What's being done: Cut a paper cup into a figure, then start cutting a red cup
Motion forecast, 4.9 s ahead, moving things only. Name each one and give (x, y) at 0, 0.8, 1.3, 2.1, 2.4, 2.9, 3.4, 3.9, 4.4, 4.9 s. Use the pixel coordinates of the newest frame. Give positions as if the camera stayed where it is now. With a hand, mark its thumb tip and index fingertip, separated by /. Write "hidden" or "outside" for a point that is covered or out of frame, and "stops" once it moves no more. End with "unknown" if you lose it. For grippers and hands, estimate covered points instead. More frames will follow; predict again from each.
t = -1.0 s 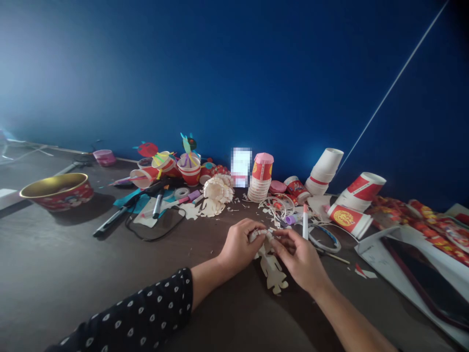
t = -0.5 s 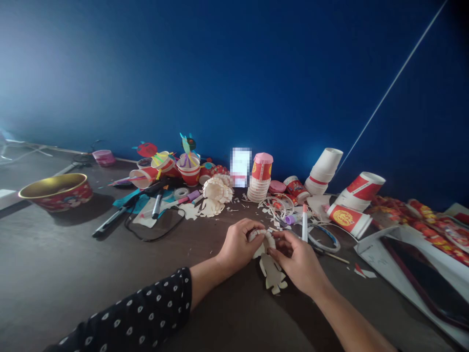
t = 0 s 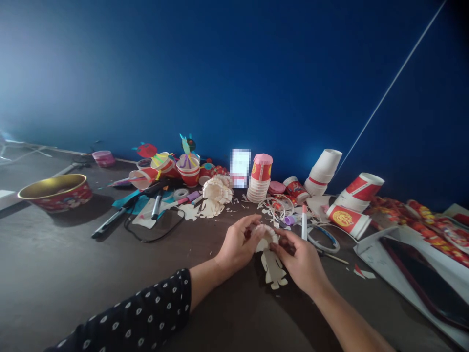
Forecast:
white paper cup figure: (270, 256) (269, 249) (267, 249) (264, 247) (267, 247) (267, 245) (261, 245) (214, 197) stops
left hand: (263, 229)/(262, 218) (262, 230)/(261, 229) (261, 228)/(260, 228) (263, 229)/(263, 223) (260, 223)/(262, 223) (263, 231)/(264, 224) (262, 234)/(262, 223) (211, 195)/(209, 191) (209, 195)/(205, 192) (208, 194)/(202, 193)
right hand: (273, 243)/(270, 232) (275, 240)/(276, 227) (274, 240)/(277, 229) (274, 237)/(271, 235) stops

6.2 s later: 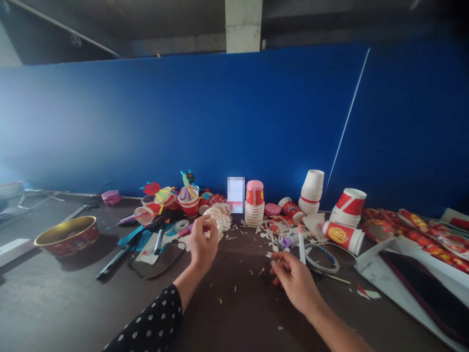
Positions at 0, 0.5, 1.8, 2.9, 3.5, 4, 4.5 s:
red paper cup: (255, 194) (255, 194) (255, 195) (254, 196) (254, 196) (264, 179) (284, 199)
stack of red paper cups: (254, 213) (254, 213) (257, 215) (255, 211) (254, 208) (256, 203) (256, 203)
pink round cup cover: (255, 185) (255, 185) (255, 185) (255, 186) (256, 187) (271, 171) (293, 191)
left hand: (214, 224)/(211, 218) (251, 206)/(239, 197) (262, 211)/(252, 195) (261, 209)/(249, 195) stops
right hand: (272, 261)/(270, 259) (269, 262)/(267, 260) (269, 266)/(266, 265) (270, 218)/(275, 213) (247, 195)/(257, 188) (257, 180)/(268, 174) (278, 197)/(302, 184)

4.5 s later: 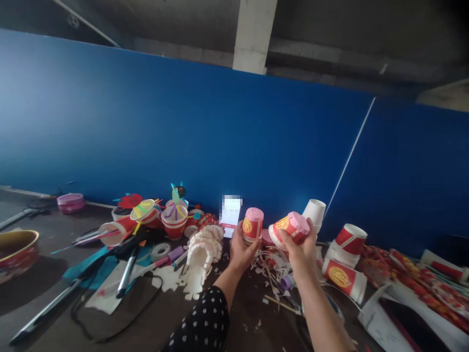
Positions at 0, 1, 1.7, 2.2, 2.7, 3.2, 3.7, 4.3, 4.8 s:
red paper cup: (288, 231) hidden (255, 272) (248, 268) (248, 271) (253, 274) stops
pink round cup cover: (299, 223) hidden (255, 251) (250, 248) (250, 249) (261, 248) (277, 239) (275, 231) (268, 233)
left hand: (258, 238)/(244, 220) (269, 250)/(266, 232) (255, 268)/(245, 252) (250, 263)/(246, 250) (250, 263)/(246, 251) (258, 275)/(253, 254) stops

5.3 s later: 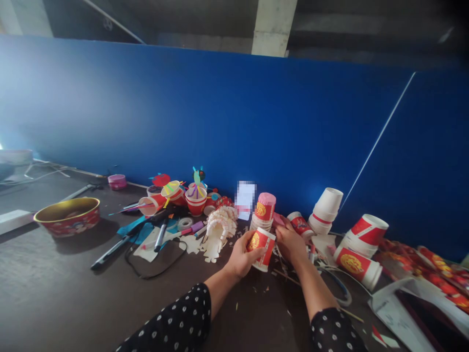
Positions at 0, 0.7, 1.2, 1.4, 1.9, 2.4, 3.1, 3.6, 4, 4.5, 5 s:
black-handled scissors: hidden hidden hidden hidden hidden (309, 288) (311, 291) (307, 289) (308, 271) (306, 263) (299, 273)
left hand: (267, 249)/(263, 234) (266, 250)/(264, 235) (265, 249)/(263, 234) (265, 249)/(263, 234) (264, 246)/(261, 232) (263, 243)/(259, 231) (264, 245)/(260, 231) (262, 244)/(260, 232) (261, 241)/(261, 231) (258, 235)/(264, 231) (257, 240)/(265, 236)
right hand: (278, 230)/(272, 222) (279, 232)/(278, 221) (275, 223)/(276, 216) (275, 229)/(276, 223) (285, 222)/(285, 220) (317, 295)/(316, 293) (324, 300)/(320, 303) (318, 297)/(314, 296) (310, 278)/(308, 270) (307, 274)/(306, 276) (286, 281)/(287, 275)

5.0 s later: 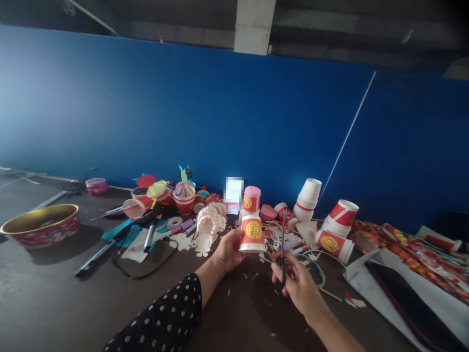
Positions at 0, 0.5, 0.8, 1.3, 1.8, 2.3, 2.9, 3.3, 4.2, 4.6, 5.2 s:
red paper cup: (252, 235) (264, 246) (264, 249) (259, 243) (263, 248) (262, 248) (264, 244) (264, 244) (262, 243) stops
black-handled scissors: (283, 256) (285, 263) (285, 259) (286, 261) (285, 261) (285, 261) (284, 263) (285, 263) (284, 263) (279, 265) (276, 265)
left hand: (245, 231)/(253, 226) (253, 244)/(268, 234) (260, 247)/(271, 239) (253, 241)/(263, 234) (254, 245)/(268, 234) (262, 254)/(268, 235) (263, 255)/(269, 232) (266, 261)/(263, 221) (265, 252)/(264, 225) (261, 246)/(262, 227) (260, 246)/(257, 220)
right hand: (271, 264)/(272, 259) (279, 265)/(278, 260) (284, 267)/(281, 256) (278, 261)/(279, 255) (282, 267)/(278, 258) (280, 266)/(278, 257) (276, 264)/(276, 258) (278, 264)/(278, 256) (274, 264)/(274, 257) (270, 270)/(269, 258) (268, 272)/(266, 257)

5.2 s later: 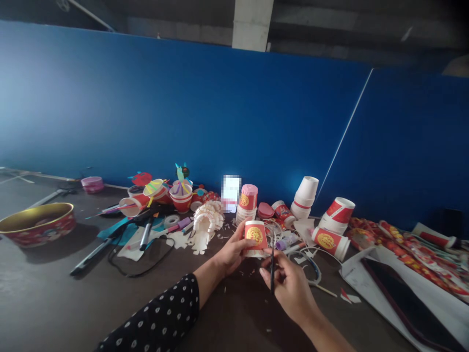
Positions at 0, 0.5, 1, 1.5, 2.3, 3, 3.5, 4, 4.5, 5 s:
red paper cup: (256, 239) (256, 239) (251, 235) (251, 234) (249, 234) (240, 223) (241, 225) (245, 230) stops
black-handled scissors: (273, 262) (272, 260) (282, 256) (277, 253) (265, 265) (266, 266) (265, 269) (262, 273) (263, 273) (269, 266)
left hand: (257, 243)/(254, 217) (260, 249)/(258, 222) (251, 242)/(251, 220) (247, 242)/(254, 223) (247, 240)/(254, 224) (242, 221)/(240, 212) (236, 221)/(245, 219) (242, 226)/(249, 222) (243, 226)/(247, 217) (253, 236)/(252, 221)
right hand: (264, 269)/(263, 254) (263, 269)/(262, 253) (269, 263)/(279, 253) (269, 265)/(275, 256) (259, 271)/(268, 267) (262, 272)/(262, 274) (259, 276)/(260, 275) (255, 286)/(256, 276) (256, 279)/(258, 273) (261, 268)/(263, 269)

